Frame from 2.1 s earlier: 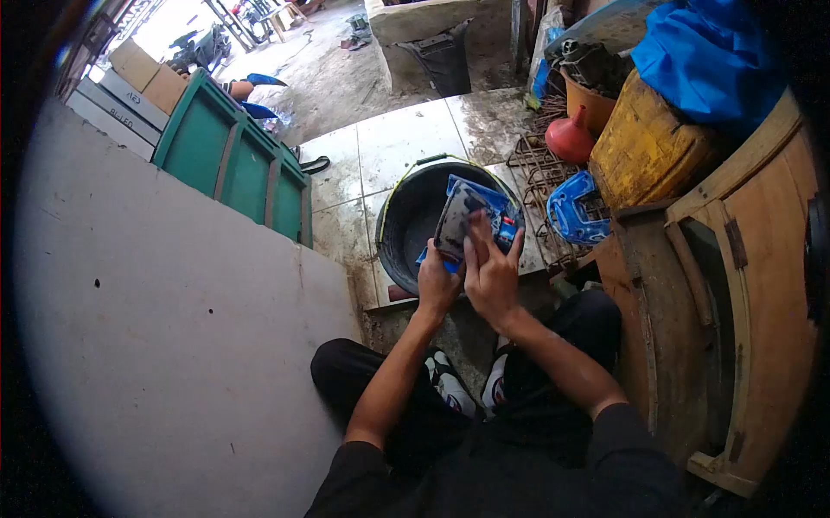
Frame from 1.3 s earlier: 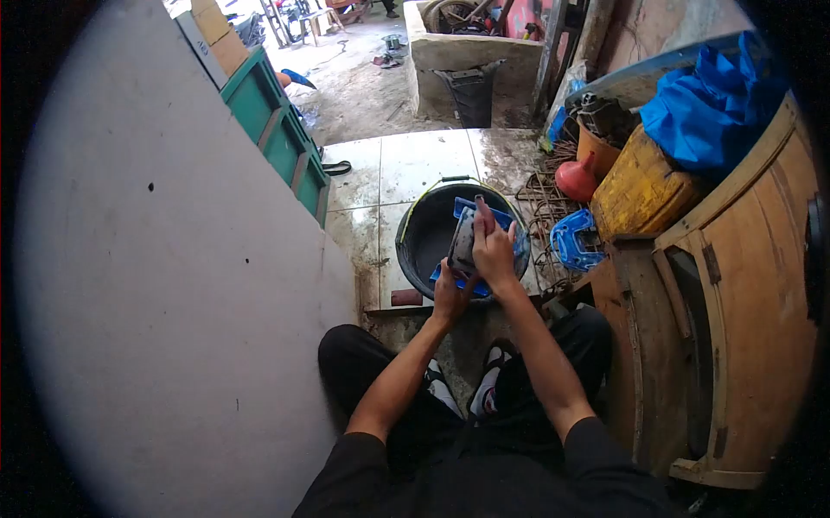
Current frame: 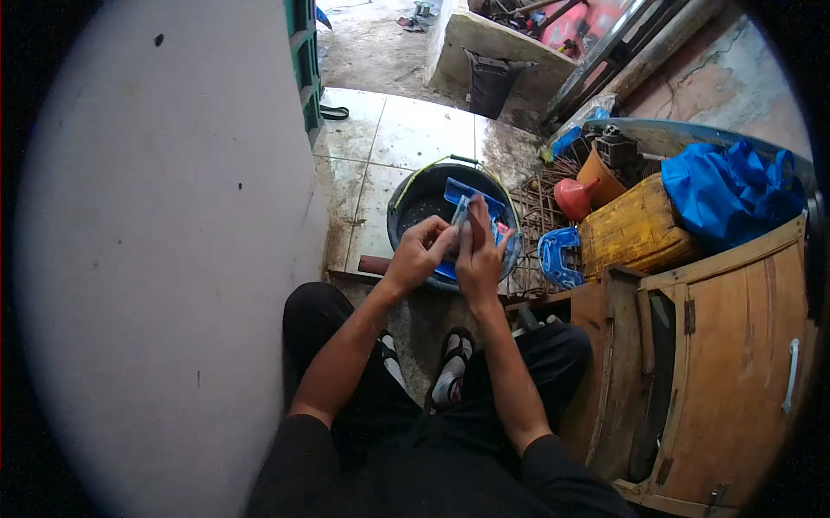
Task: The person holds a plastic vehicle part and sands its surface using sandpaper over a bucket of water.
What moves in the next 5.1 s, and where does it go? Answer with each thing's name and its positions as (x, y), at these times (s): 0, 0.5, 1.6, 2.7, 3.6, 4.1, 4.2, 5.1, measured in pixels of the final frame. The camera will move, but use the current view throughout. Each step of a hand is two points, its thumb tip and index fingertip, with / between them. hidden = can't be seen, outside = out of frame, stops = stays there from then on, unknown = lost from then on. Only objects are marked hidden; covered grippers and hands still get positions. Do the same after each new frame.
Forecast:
blue plastic vehicle part with grey sanded patch: (467, 227) (468, 228) (485, 225) (472, 231) stops
small reddish-brown sandpaper piece: (475, 210) (481, 206) (487, 231) (480, 195) (486, 209) (485, 215) (477, 236) (483, 226)
right hand: (465, 228)/(467, 200) (477, 216)/(481, 192) (476, 247)/(484, 222) (476, 207)/(474, 187) (480, 226)/(481, 203) (478, 231)/(475, 212) (477, 249)/(475, 226) (478, 242)/(476, 219)

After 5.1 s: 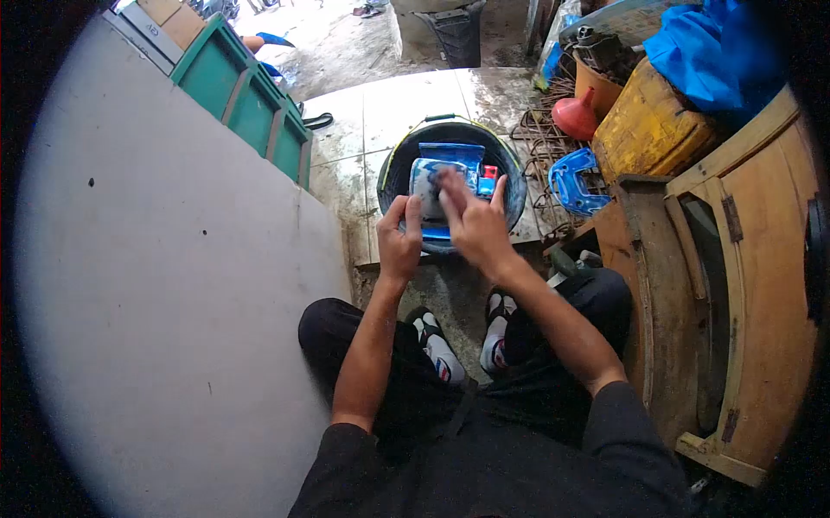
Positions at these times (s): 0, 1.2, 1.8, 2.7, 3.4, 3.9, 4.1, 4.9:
small reddish-brown sandpaper piece: (446, 180) (447, 164) (436, 206) (439, 188) (440, 177) (445, 177) (445, 168) (437, 179)
right hand: (444, 198)/(438, 175) (445, 181)/(444, 162) (437, 216)/(435, 188) (442, 208)/(436, 189) (440, 194)/(435, 173) (445, 195)/(439, 176) (444, 185)/(439, 164) (441, 196)/(436, 172)

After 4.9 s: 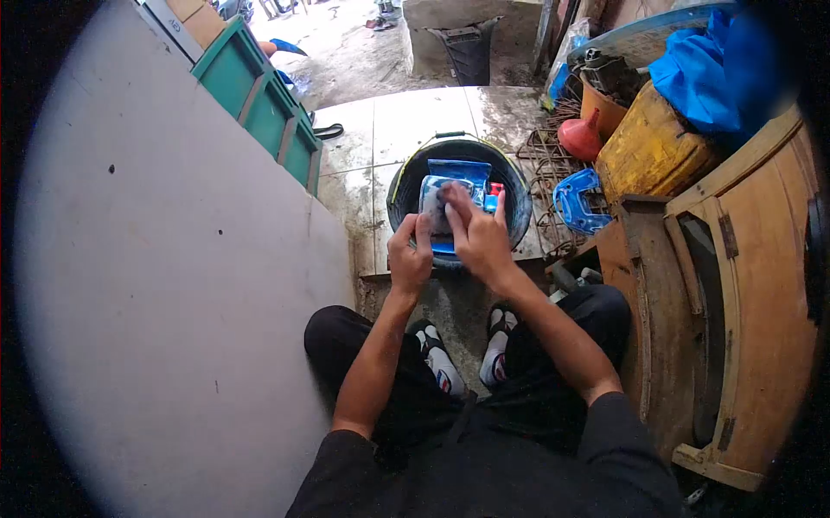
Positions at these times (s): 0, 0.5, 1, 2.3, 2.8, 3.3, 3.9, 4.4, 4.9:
small reddish-brown sandpaper piece: (449, 194) (446, 201) (463, 178) (441, 196) (452, 175) (443, 180) (455, 178) stops
right hand: (452, 211)/(447, 188) (447, 221)/(442, 196) (462, 196)/(461, 180) (446, 215)/(440, 195) (455, 190)/(453, 172) (450, 190)/(443, 177) (458, 187)/(451, 177) (456, 191)/(452, 179) (459, 182)/(453, 170)

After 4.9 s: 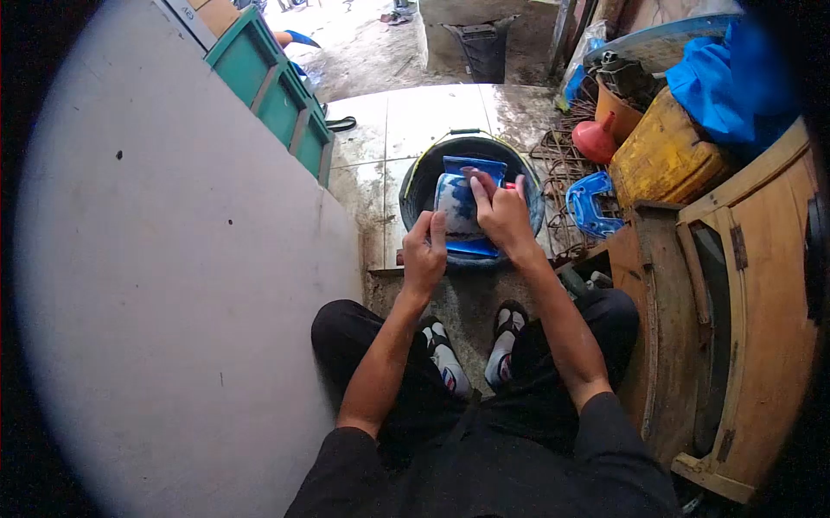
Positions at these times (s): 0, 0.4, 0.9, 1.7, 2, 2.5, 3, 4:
small reddish-brown sandpaper piece: (471, 174) (465, 176) (491, 174) (453, 204) (458, 193) (471, 183) (462, 200) (479, 186)
right hand: (475, 180)/(468, 167) (475, 181)/(467, 175) (487, 185)/(487, 180) (458, 213)/(451, 190) (464, 211)/(459, 185) (475, 203)/(469, 180) (471, 224)/(462, 197) (480, 204)/(478, 183)

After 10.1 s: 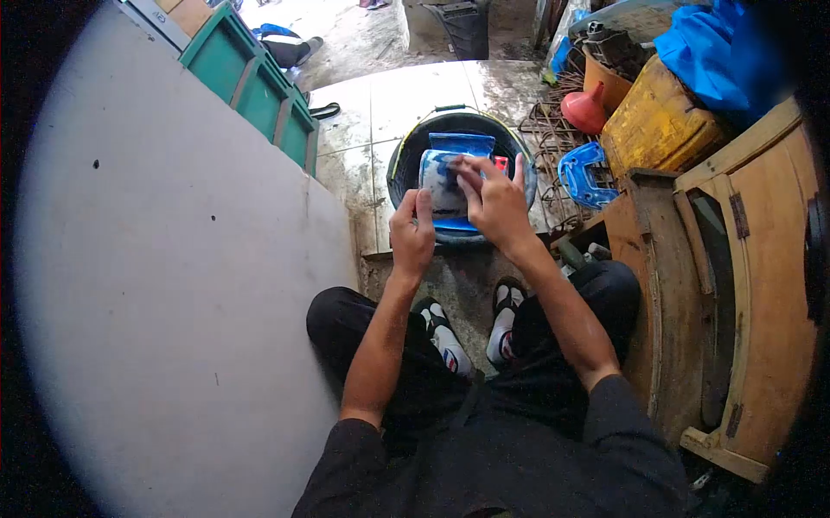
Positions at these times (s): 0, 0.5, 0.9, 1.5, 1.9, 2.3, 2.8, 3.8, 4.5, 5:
small reddish-brown sandpaper piece: (456, 164) (455, 163) (452, 172) (452, 171) (454, 168) (460, 162) (452, 170) (448, 175) (469, 162) (473, 159)
right hand: (463, 179)/(455, 167) (464, 179)/(454, 168) (462, 185)/(452, 173) (462, 188)/(452, 175) (465, 187)/(454, 172) (470, 177)/(460, 164) (465, 184)/(455, 171) (459, 190)/(451, 177) (469, 175)/(465, 163) (474, 173)/(471, 160)

